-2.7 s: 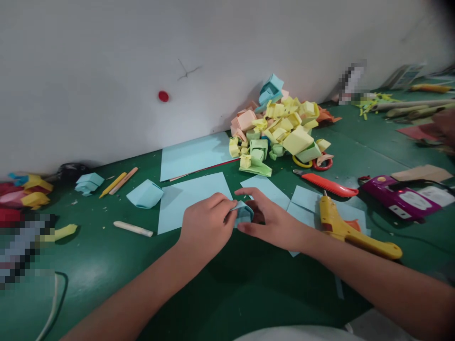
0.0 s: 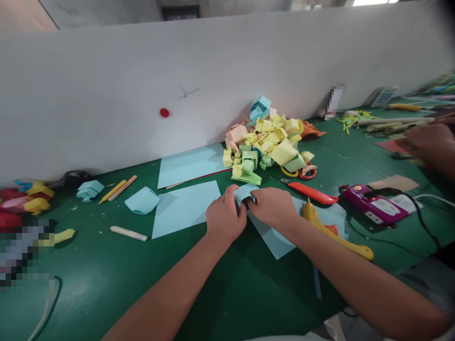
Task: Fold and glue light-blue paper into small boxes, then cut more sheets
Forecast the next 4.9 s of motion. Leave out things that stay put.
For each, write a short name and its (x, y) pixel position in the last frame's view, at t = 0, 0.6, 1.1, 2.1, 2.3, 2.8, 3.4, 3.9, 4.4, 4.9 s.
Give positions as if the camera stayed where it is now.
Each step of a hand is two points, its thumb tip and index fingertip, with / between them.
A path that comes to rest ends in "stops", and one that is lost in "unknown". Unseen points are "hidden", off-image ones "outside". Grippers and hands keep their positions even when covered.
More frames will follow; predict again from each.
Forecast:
small light-blue paper box: (245, 194) (242, 194) (242, 195) (240, 199) (239, 200) (230, 227) (225, 241) (228, 244) (228, 244) (222, 235)
left hand: (238, 202)/(235, 188) (235, 201)/(231, 205) (238, 200)/(233, 213) (235, 199)/(233, 216) (239, 199)/(233, 220) (223, 222)/(209, 254) (217, 254)/(220, 248) (218, 253)/(222, 256) (219, 251)/(222, 253) (216, 241)/(220, 245)
right hand: (250, 198)/(254, 204) (246, 199)/(253, 206) (249, 199)/(255, 208) (245, 197)/(256, 209) (244, 194)/(261, 211) (236, 246)/(220, 208) (233, 251)/(212, 219) (238, 251)/(211, 226) (241, 248)/(213, 231) (232, 247)/(226, 240)

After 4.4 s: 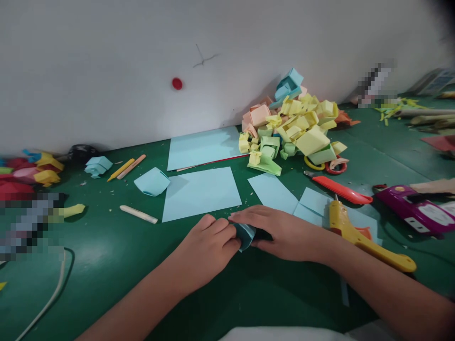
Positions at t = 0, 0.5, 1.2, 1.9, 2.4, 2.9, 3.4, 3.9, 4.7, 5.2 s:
small light-blue paper box: (245, 236) (238, 225) (240, 227) (240, 218) (239, 226) (241, 228) (235, 224) (237, 247) (241, 246) (243, 250)
left hand: (234, 241)/(236, 244) (232, 232)/(235, 236) (234, 241)/(236, 243) (242, 238)/(239, 224) (226, 236)/(239, 224) (225, 236)/(244, 232) (223, 222)/(230, 202) (233, 232)/(235, 231) (231, 233)/(250, 225) (232, 231)/(249, 227)
right hand: (259, 240)/(230, 221) (249, 239)/(243, 232) (250, 241)/(247, 240) (255, 237)/(243, 229) (251, 243)/(237, 197) (249, 234)/(235, 206) (240, 241)/(234, 211) (240, 241)/(228, 221) (242, 242)/(231, 220) (244, 244)/(231, 220)

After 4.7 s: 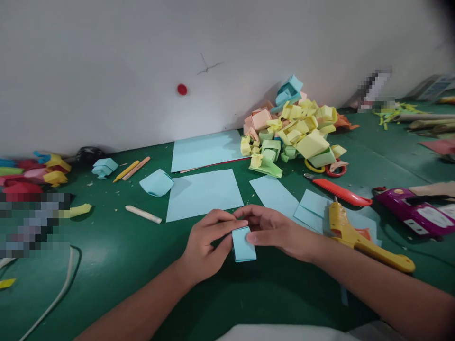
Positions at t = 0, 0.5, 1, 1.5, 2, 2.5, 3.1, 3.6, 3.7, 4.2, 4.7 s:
small light-blue paper box: (244, 244) (246, 248) (247, 249) (244, 243) (246, 243) (242, 245) (248, 232) (227, 207) (221, 205) (217, 203) (201, 196)
left hand: (233, 232)/(252, 224) (235, 230)/(251, 226) (235, 230)/(242, 235) (231, 228)/(227, 241) (234, 231)/(227, 243) (227, 232)/(225, 246) (238, 239)/(241, 211) (224, 219)/(223, 199) (218, 215)/(217, 196) (213, 212)/(208, 195) (203, 208)/(198, 190)
right hand: (244, 240)/(233, 220) (247, 242)/(234, 220) (250, 240)/(233, 220) (251, 239)/(233, 222) (247, 236)/(233, 221) (248, 244)/(231, 221) (252, 227)/(236, 209) (253, 219)/(238, 196) (252, 222)/(237, 198) (243, 249)/(226, 234) unknown

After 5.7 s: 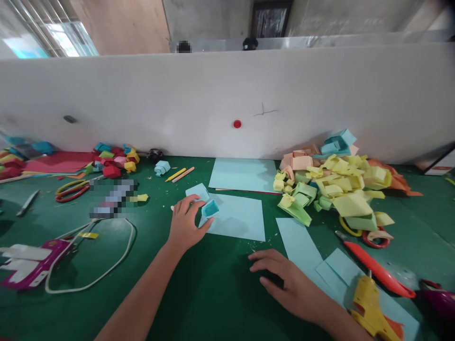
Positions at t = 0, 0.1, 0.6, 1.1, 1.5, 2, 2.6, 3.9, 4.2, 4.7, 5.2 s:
small light-blue paper box: (210, 208) (207, 208) (171, 205) (183, 207) (193, 214) stops
light-blue paper sheet: (235, 216) (235, 216) (235, 216) (235, 216) (230, 214) (239, 222) (244, 248) (245, 243) (243, 253) (237, 249) (235, 249)
left hand: (210, 216)/(204, 205) (208, 215)/(202, 204) (172, 207)/(164, 202) (185, 211)/(177, 206) (191, 218)/(186, 213) (190, 216)/(185, 210) (227, 266)/(237, 246) (249, 268)/(260, 253) (248, 270)/(251, 252) (247, 268)/(247, 244) (249, 270)/(243, 238)
right hand: (262, 279)/(251, 274) (262, 280)/(251, 275) (292, 282)/(276, 273) (287, 282)/(273, 273) (263, 273)/(247, 244) (261, 288)/(252, 253) (268, 302)/(256, 274) (279, 254)/(280, 269) (273, 259)/(270, 264) (264, 273)/(253, 256) (259, 274)/(246, 255)

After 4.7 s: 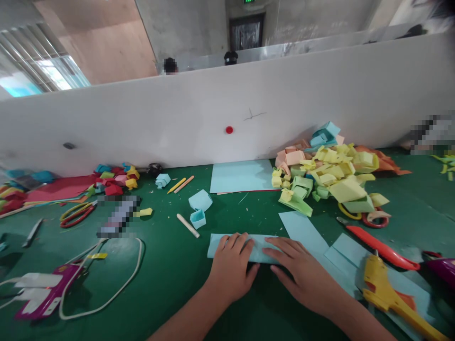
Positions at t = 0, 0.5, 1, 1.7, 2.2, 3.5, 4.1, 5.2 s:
light-blue paper sheet: (245, 248) (244, 249) (244, 248) (244, 248) (244, 247) (245, 246) (246, 247) (254, 245)
left hand: (258, 264)/(255, 242) (260, 266)/(250, 237) (259, 264)/(250, 234) (259, 264)/(249, 234) (259, 265)/(249, 233) (267, 275)/(246, 231) (262, 276)/(247, 233) (244, 260)/(247, 255)
right hand: (274, 266)/(262, 252) (270, 269)/(255, 252) (267, 270)/(254, 248) (267, 272)/(254, 248) (265, 277)/(255, 248) (275, 291)/(265, 258) (283, 295)/(275, 259) (298, 278)/(284, 252)

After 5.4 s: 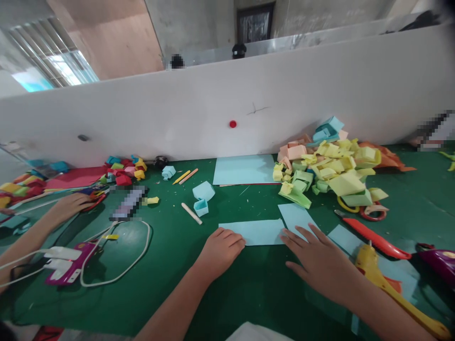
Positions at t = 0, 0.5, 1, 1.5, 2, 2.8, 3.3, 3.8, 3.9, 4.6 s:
left hand: (241, 245)/(246, 245) (241, 243)/(244, 245) (240, 241)/(248, 238) (244, 245)/(249, 241) (240, 240)/(247, 237) (233, 235)/(245, 227) (231, 234)/(244, 227) (236, 238)/(248, 235) (237, 241)/(249, 235) (247, 260)/(248, 233)
right hand: (290, 257)/(279, 239) (275, 243)/(269, 247) (271, 242)/(261, 239) (272, 242)/(262, 239) (272, 239)/(262, 237) (270, 232)/(263, 226) (267, 241)/(256, 233) (267, 241)/(255, 231) (267, 241)/(255, 230) (271, 247)/(259, 233)

